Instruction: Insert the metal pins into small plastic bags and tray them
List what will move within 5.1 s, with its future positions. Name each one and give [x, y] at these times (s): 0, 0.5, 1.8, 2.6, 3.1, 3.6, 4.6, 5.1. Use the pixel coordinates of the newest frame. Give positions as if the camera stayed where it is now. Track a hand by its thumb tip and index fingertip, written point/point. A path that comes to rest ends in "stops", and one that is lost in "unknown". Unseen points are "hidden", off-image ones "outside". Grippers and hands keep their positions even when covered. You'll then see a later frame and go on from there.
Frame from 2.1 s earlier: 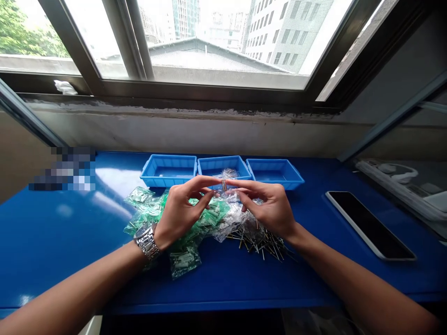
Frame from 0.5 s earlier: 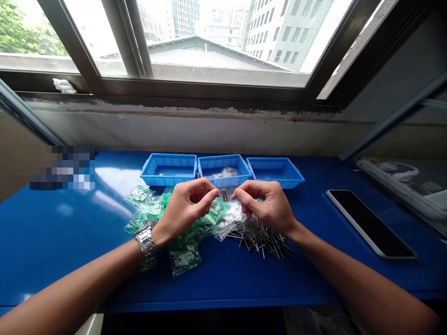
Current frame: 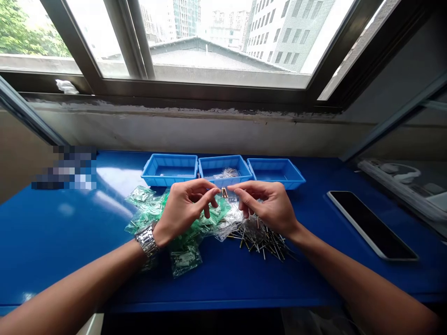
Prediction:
small clear bag with metal pins: [225, 194] [225, 183] [230, 173] [230, 173] [230, 173] [230, 173] hidden hidden
small clear bag with metal pins: hidden hidden hidden hidden [248, 206] [236, 190] [224, 194] [223, 185]
left hand: [222, 192]/[222, 196] [217, 191]/[222, 177] [218, 191]/[216, 202] [220, 193]/[217, 204] [220, 192]/[217, 205] [221, 192]/[219, 196] [222, 197]/[219, 199] [217, 191]/[218, 185]
right hand: [235, 193]/[227, 190] [238, 193]/[229, 177] [255, 167]/[245, 166] [250, 198]/[253, 198] [250, 205]/[252, 203] [245, 183]/[238, 187] [230, 195]/[225, 196] [234, 195]/[226, 178]

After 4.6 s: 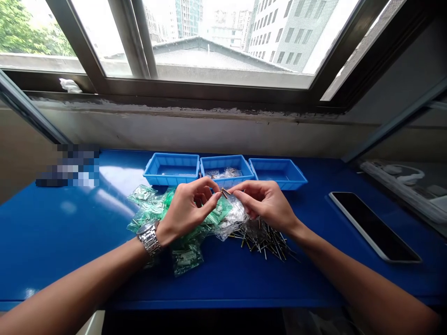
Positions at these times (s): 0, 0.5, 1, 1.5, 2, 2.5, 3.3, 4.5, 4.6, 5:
small clear bag with metal pins: [226, 194] [225, 184] [226, 184] [227, 194] [227, 194] [226, 183] [245, 167] hidden hidden hidden
small clear bag with metal pins: hidden hidden hidden hidden hidden hidden hidden [248, 203] [247, 195] [232, 185]
left hand: [224, 196]/[221, 198] [219, 191]/[221, 184] [220, 189]/[222, 182] [225, 191]/[221, 198] [226, 192]/[222, 195] [222, 191]/[220, 182] [221, 189]/[219, 199] [223, 192]/[220, 202] [223, 192]/[220, 202] [223, 191]/[221, 188]
right hand: [232, 194]/[227, 195] [237, 194]/[229, 177] [238, 194]/[230, 176] [237, 192]/[232, 201] [237, 190]/[232, 200] [237, 192]/[229, 176] [254, 168]/[244, 173] [254, 200]/[250, 204] [256, 195]/[254, 202] [243, 184]/[240, 189]

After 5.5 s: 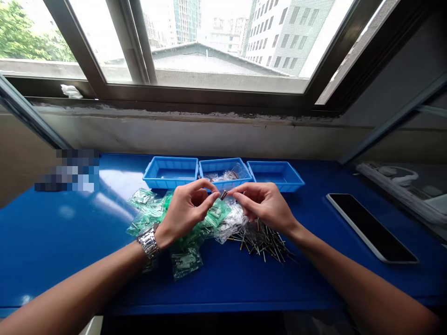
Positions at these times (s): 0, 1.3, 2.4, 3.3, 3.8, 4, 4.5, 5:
small clear bag with metal pins: [224, 195] [227, 194] [227, 193] [235, 179] [230, 175] stops
small clear bag with metal pins: hidden hidden hidden hidden hidden hidden [250, 222] [243, 201]
left hand: [224, 197]/[220, 198] [222, 195]/[221, 194] [222, 194]/[222, 196] [217, 190]/[218, 200] [219, 192]/[220, 203] stops
right hand: [232, 196]/[227, 197] [235, 197]/[229, 193] [237, 193]/[230, 190] [245, 178]/[239, 187] [254, 173]/[249, 182] [249, 184]/[250, 191] [253, 229]/[251, 219] [247, 203]/[254, 205]

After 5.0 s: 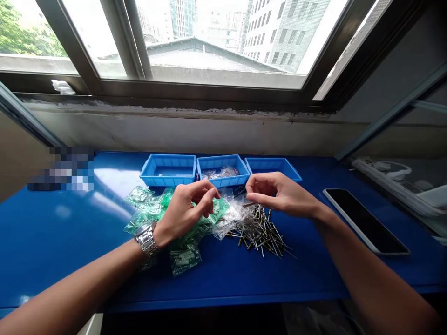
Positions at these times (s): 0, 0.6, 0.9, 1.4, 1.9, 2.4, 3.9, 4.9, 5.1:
small clear bag with metal pins: [241, 197] [223, 192] [220, 197] [221, 193] [222, 184] [222, 183] [224, 192] [224, 198] [235, 181]
left hand: [219, 190]/[220, 201] [222, 196]/[219, 197] [220, 195]/[216, 197] [222, 195]/[218, 195] [217, 192]/[219, 183] [217, 191]/[218, 183] [222, 191]/[216, 195] [223, 194]/[217, 202] [216, 186]/[216, 197]
right hand: [245, 200]/[252, 201] [230, 192]/[231, 195] [227, 202]/[225, 207] [229, 198]/[223, 196] [234, 194]/[225, 176] [234, 195]/[226, 175] [232, 192]/[227, 193] [233, 195]/[233, 204] [243, 177]/[239, 190]

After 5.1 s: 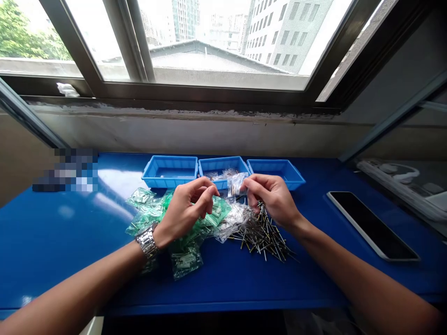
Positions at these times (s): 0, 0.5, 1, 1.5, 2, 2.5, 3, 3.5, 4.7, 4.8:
small clear bag with metal pins: [237, 183] [230, 175] [230, 175] [230, 175] [230, 175] [230, 175] hidden hidden hidden hidden
small clear bag with metal pins: hidden hidden hidden hidden [245, 221] [242, 204] [230, 197] stops
left hand: [218, 189]/[217, 200] [219, 190]/[218, 202] [219, 193]/[219, 204] [221, 193]/[220, 204] [221, 194]/[221, 204] [223, 195]/[223, 201] [228, 202]/[224, 205] [224, 198]/[223, 195] stops
right hand: [245, 180]/[241, 193] [253, 171]/[245, 175] [245, 213]/[245, 208] [244, 211]/[249, 211] [248, 226]/[254, 222] [248, 205]/[255, 207] [236, 197]/[236, 198] [233, 197]/[231, 195] [234, 198]/[231, 194] [233, 197]/[234, 199]

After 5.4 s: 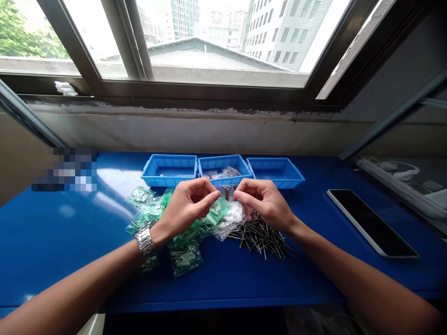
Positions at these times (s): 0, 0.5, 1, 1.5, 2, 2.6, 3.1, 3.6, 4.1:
small clear bag with metal pins: [227, 193] [225, 191] [226, 186] [229, 193] [230, 172] stops
small clear bag with metal pins: hidden hidden hidden hidden hidden [245, 215] [243, 196] [224, 190] [224, 192]
left hand: [225, 194]/[218, 202] [224, 195]/[219, 198] [218, 192]/[222, 184] [220, 189]/[217, 196] [217, 187]/[217, 198] [217, 188]/[217, 200] [218, 188]/[218, 199] [224, 195]/[220, 197] [223, 193]/[219, 195]
right hand: [232, 194]/[238, 202] [232, 193]/[230, 194] [235, 192]/[228, 179] [235, 191]/[234, 202] [244, 176]/[236, 181] [244, 219]/[250, 209] [249, 196]/[254, 196] [233, 194]/[236, 195] [230, 199]/[229, 199]

